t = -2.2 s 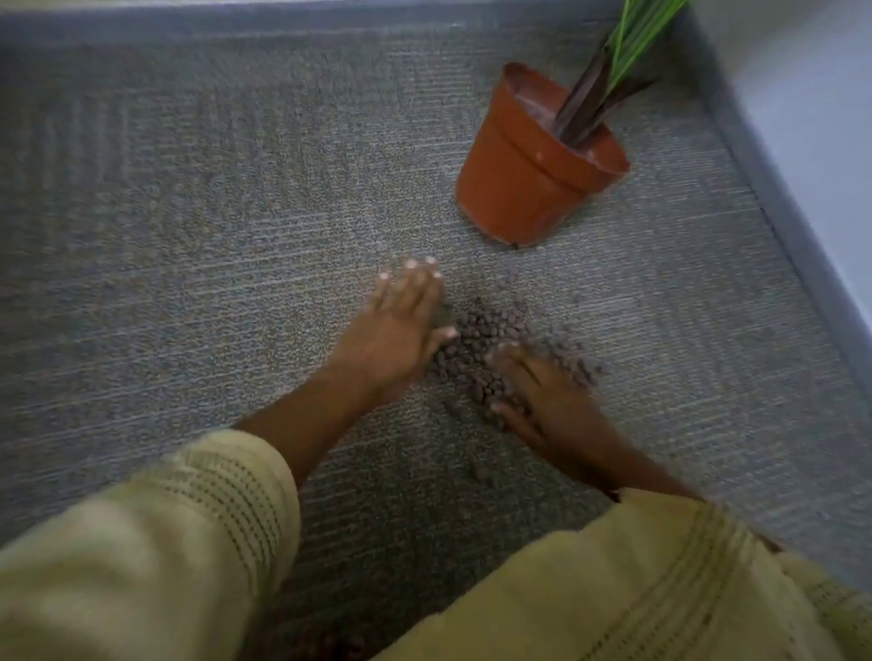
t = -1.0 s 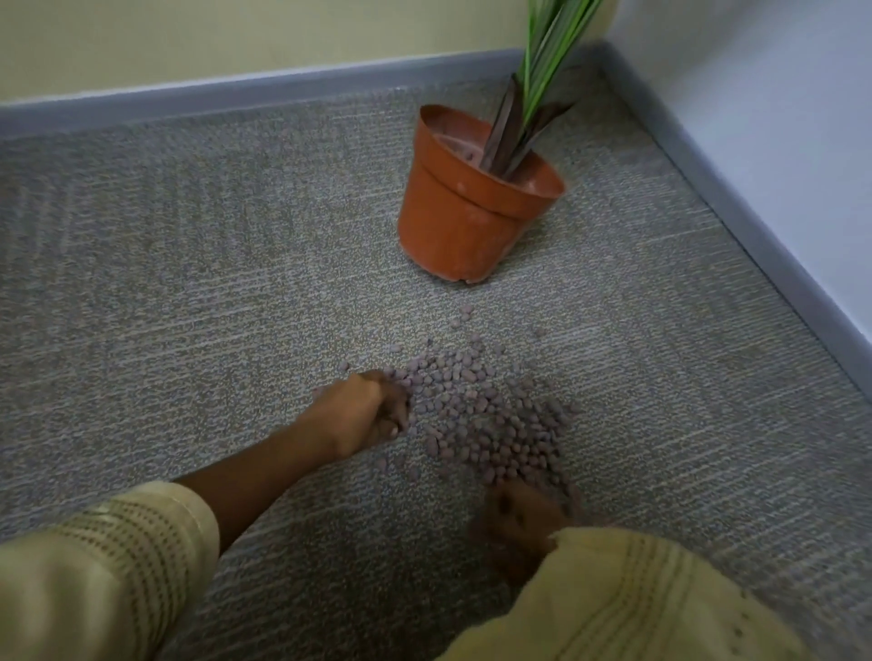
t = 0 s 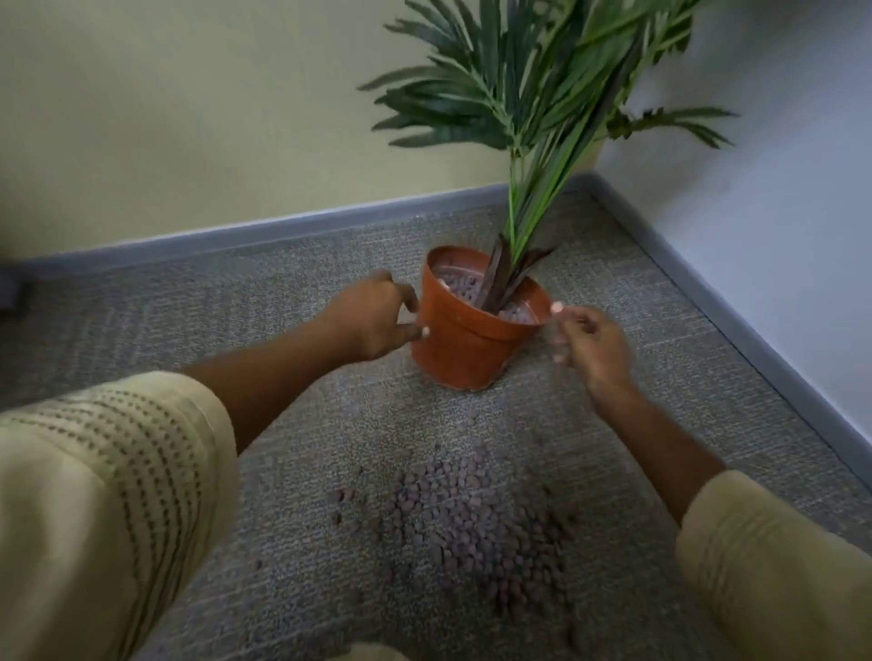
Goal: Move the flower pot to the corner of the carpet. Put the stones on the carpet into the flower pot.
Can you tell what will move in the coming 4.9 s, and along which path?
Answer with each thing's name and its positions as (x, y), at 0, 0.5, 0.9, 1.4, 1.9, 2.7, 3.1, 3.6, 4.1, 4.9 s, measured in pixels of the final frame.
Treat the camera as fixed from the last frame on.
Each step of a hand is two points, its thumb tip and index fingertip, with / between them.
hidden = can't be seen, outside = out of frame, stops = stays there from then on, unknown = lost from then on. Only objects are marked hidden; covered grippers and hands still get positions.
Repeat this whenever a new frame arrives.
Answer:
orange flower pot with palm plant: (477, 320) (475, 322) (482, 324) (474, 324) (505, 290) (533, 270) stops
left hand: (430, 328)/(415, 308) (438, 261)/(402, 267) (455, 271)/(441, 266) (436, 278)/(437, 269) (464, 248)/(466, 232) (492, 235)/(492, 222) (484, 242)/(491, 229) (514, 267)/(491, 239) (475, 418)/(476, 377) (458, 457)/(464, 449)
right hand: (554, 305)/(558, 309) (522, 316)/(526, 319) (529, 314)/(526, 321) (535, 336)/(524, 331) (556, 288)/(557, 289) (581, 272)/(583, 264) (582, 268)/(583, 264) (580, 255)/(582, 267) (517, 356)/(532, 342) (476, 470)/(474, 449)

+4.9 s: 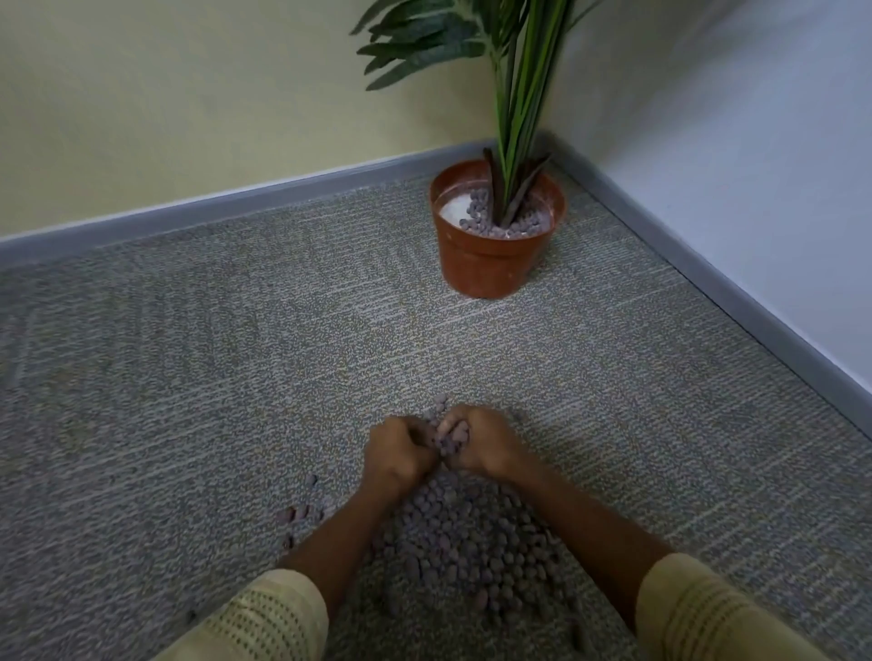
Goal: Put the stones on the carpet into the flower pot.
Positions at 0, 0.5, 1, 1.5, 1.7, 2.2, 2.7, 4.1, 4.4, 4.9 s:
handful of stones: (447, 439) (438, 437) (481, 313) (494, 208) (494, 214) hidden hidden hidden hidden hidden
handful of stones: hidden hidden hidden hidden hidden hidden hidden (436, 312) (474, 202) hidden
handful of stones: hidden hidden hidden hidden hidden hidden hidden hidden (496, 487) (511, 467)
left hand: (429, 451)/(434, 440) (424, 392)/(433, 418) (467, 278)/(474, 288) (461, 163)/(481, 169) (459, 176)/(481, 179) (426, 395)/(425, 365) (445, 465)/(450, 404) (442, 289)/(455, 293) (473, 171)/(488, 182) (455, 186)/(477, 187)
right hand: (450, 463)/(446, 440) (442, 423)/(432, 424) (509, 263)/(490, 282) (534, 161)/(506, 175) (526, 151)/(496, 175) (467, 389)/(468, 368) (519, 484)/(511, 410) (503, 515)/(482, 491) (499, 490)/(483, 481) (498, 460)/(495, 445)

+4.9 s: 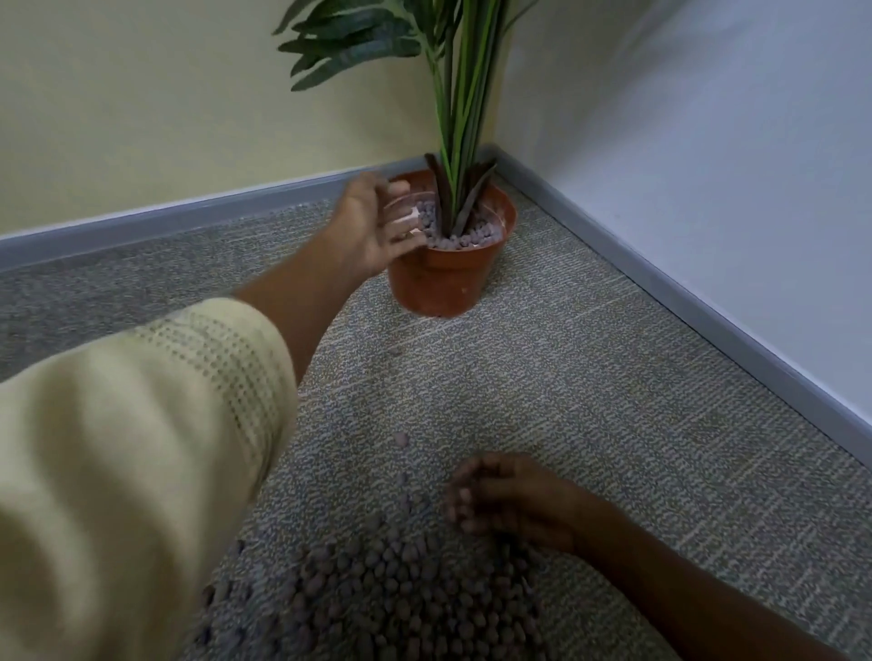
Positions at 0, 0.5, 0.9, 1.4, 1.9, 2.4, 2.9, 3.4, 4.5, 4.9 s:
handful of stones: (477, 507) (502, 240) (482, 226) hidden hidden hidden hidden hidden hidden hidden
handful of stones: hidden hidden hidden (392, 555) (381, 514) (388, 239) (415, 226) hidden hidden hidden
handful of stones: hidden hidden hidden hidden hidden hidden hidden (413, 556) (486, 221) hidden
handful of stones: hidden hidden hidden hidden hidden hidden hidden hidden (394, 515) (391, 494)
left hand: (396, 192)/(420, 193) (351, 538)/(394, 444) (342, 605)/(389, 473) (391, 596)/(403, 538) (400, 506)/(413, 501) (383, 194)/(408, 215) (406, 193)/(428, 199) (348, 536)/(377, 474) (393, 529)/(423, 479) (407, 478)/(413, 479)
right hand: (461, 500)/(457, 482) (478, 231)/(469, 222) (476, 209)/(479, 208) (457, 476)/(447, 458) (411, 626)/(404, 521) (393, 581)/(382, 547) (402, 579)/(399, 560) (418, 600)/(404, 573) (460, 197)/(461, 201) (487, 264)/(480, 251)

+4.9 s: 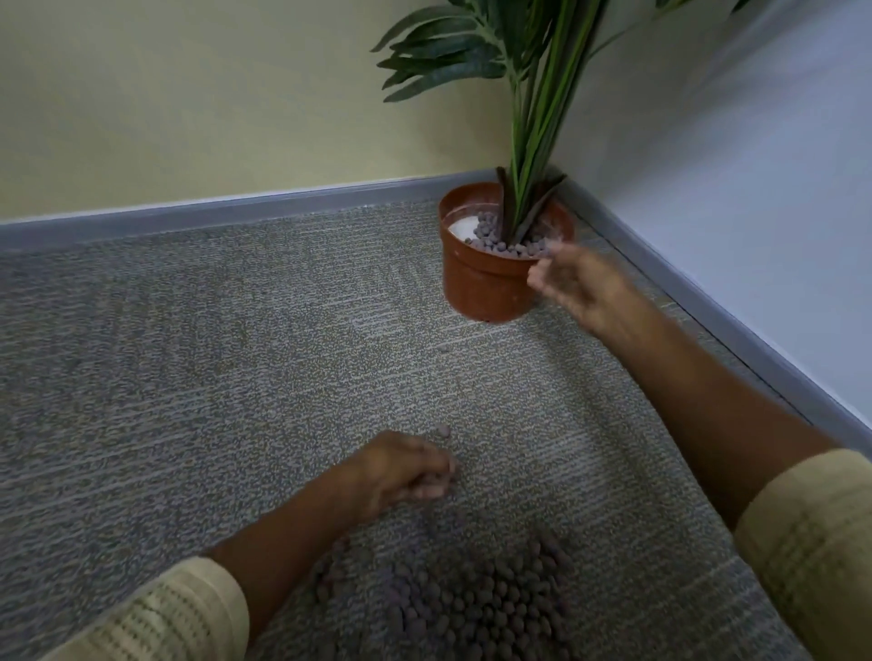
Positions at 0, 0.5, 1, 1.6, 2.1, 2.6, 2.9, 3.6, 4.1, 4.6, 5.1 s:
handful of stones: (433, 477) (458, 346) (493, 218) hidden hidden hidden hidden hidden hidden hidden hidden
handful of stones: hidden hidden hidden hidden (507, 531) (514, 496) (533, 480) (551, 231) hidden hidden hidden
handful of stones: hidden hidden hidden hidden hidden hidden hidden hidden (447, 445) (424, 410) (485, 216)
left hand: (449, 465)/(456, 466) (482, 327)/(486, 333) (487, 196)/(503, 201) (439, 407)/(454, 405) (441, 515)/(456, 479) (452, 496)/(452, 491) (446, 473)/(451, 471) (465, 460)/(448, 417) (455, 448)/(458, 449) (422, 391)/(434, 390) (485, 192)/(501, 194)
right hand: (545, 273)/(539, 261) (487, 524)/(484, 488) (493, 538)/(478, 476) (564, 609)/(527, 497) (498, 558)/(482, 541) (501, 521)/(496, 509) (514, 471)/(511, 458) (550, 200)/(546, 203) (544, 239)/(534, 237) (475, 543)/(462, 478) (476, 551)/(465, 512)

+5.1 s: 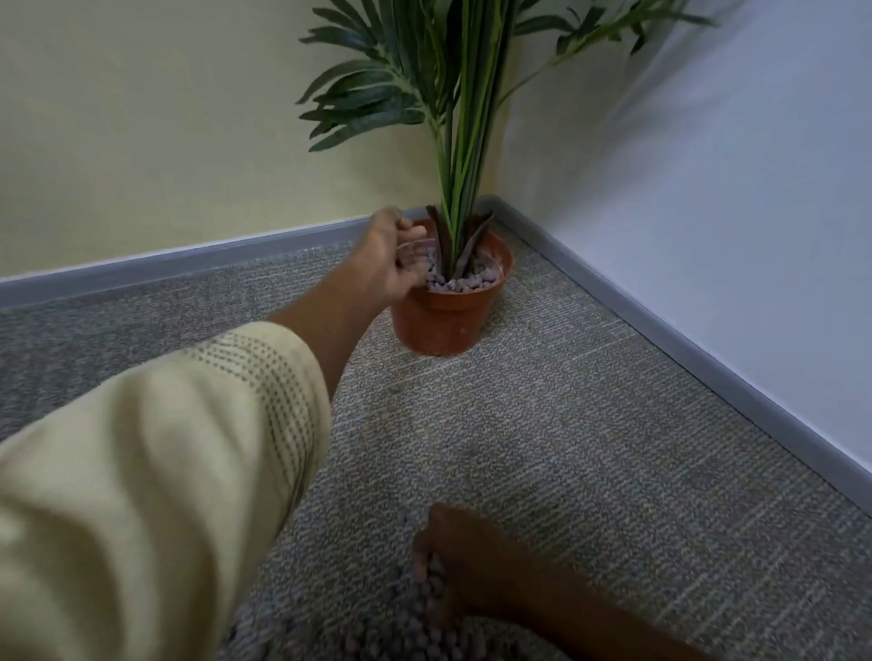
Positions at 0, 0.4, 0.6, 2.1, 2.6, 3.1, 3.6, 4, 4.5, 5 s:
handful of stones: (435, 572) (426, 581) (424, 586) (471, 266) hidden hidden hidden hidden hidden hidden
handful of stones: hidden hidden hidden (408, 564) (384, 548) (395, 459) (419, 257) hidden hidden hidden
handful of stones: hidden hidden hidden hidden hidden (451, 602) (463, 592) (473, 558) (495, 487) (480, 269)
left hand: (411, 233)/(426, 235) (418, 245)/(437, 241) (406, 367)/(414, 371) (424, 591)/(422, 590) (402, 524)/(413, 523) (397, 415)/(403, 435) (411, 227)/(428, 233) (411, 227)/(443, 224) (293, 464)/(306, 465) (282, 650)/(303, 523)
right hand: (434, 610)/(420, 566) (428, 590)/(419, 564) (425, 588)/(415, 570) (462, 236)/(459, 242) (449, 602)/(447, 541) (451, 639)/(425, 582) (445, 608)/(444, 590) (454, 596)/(446, 586) (459, 458)/(468, 464) (471, 223)/(454, 238)

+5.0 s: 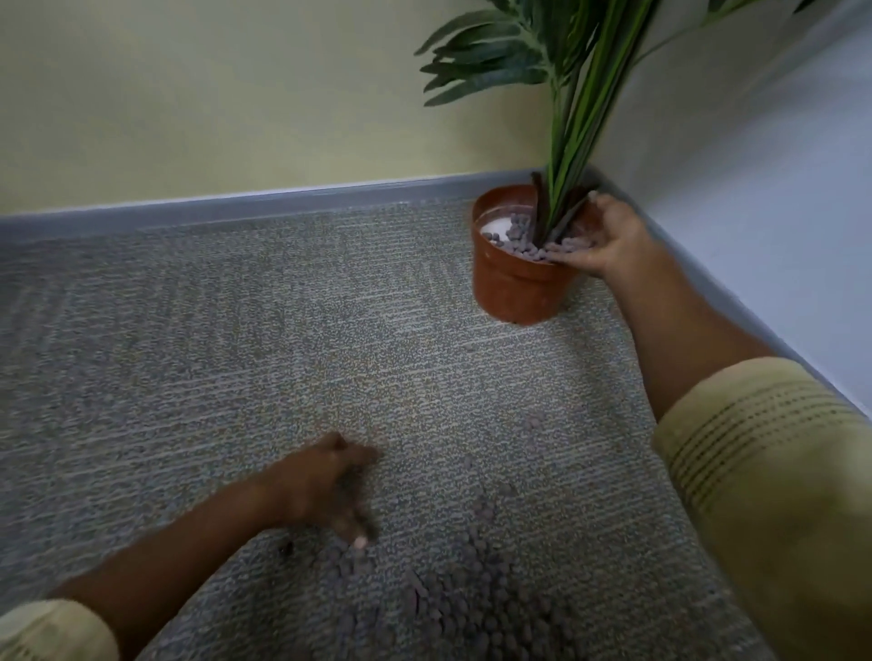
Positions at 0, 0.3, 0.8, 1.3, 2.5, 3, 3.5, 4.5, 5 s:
pile of small stones: (493, 609) (493, 609) (493, 609) (493, 609) (493, 609) (493, 609) (493, 609) (493, 609) (501, 586)
handful of stones: hidden hidden (421, 581) (422, 541) (512, 245) (516, 234) hidden hidden hidden
handful of stones: hidden hidden hidden (491, 512) (528, 509) (532, 499) (595, 269) hidden hidden
left hand: (365, 545)/(383, 451) (358, 593)/(382, 460) (409, 615)/(428, 518) (423, 563)/(438, 556) (516, 230)/(524, 231) (507, 206)/(518, 216) (487, 242)/(514, 241) (466, 633)/(482, 524) (471, 583)/(474, 539)
right hand: (578, 194)/(556, 207) (581, 208)/(571, 209) (515, 516)/(502, 478) (488, 549)/(463, 498) (510, 492)/(506, 500) (515, 479)/(505, 478) (599, 230)/(572, 240) (519, 506)/(512, 487) (501, 624)/(489, 523)

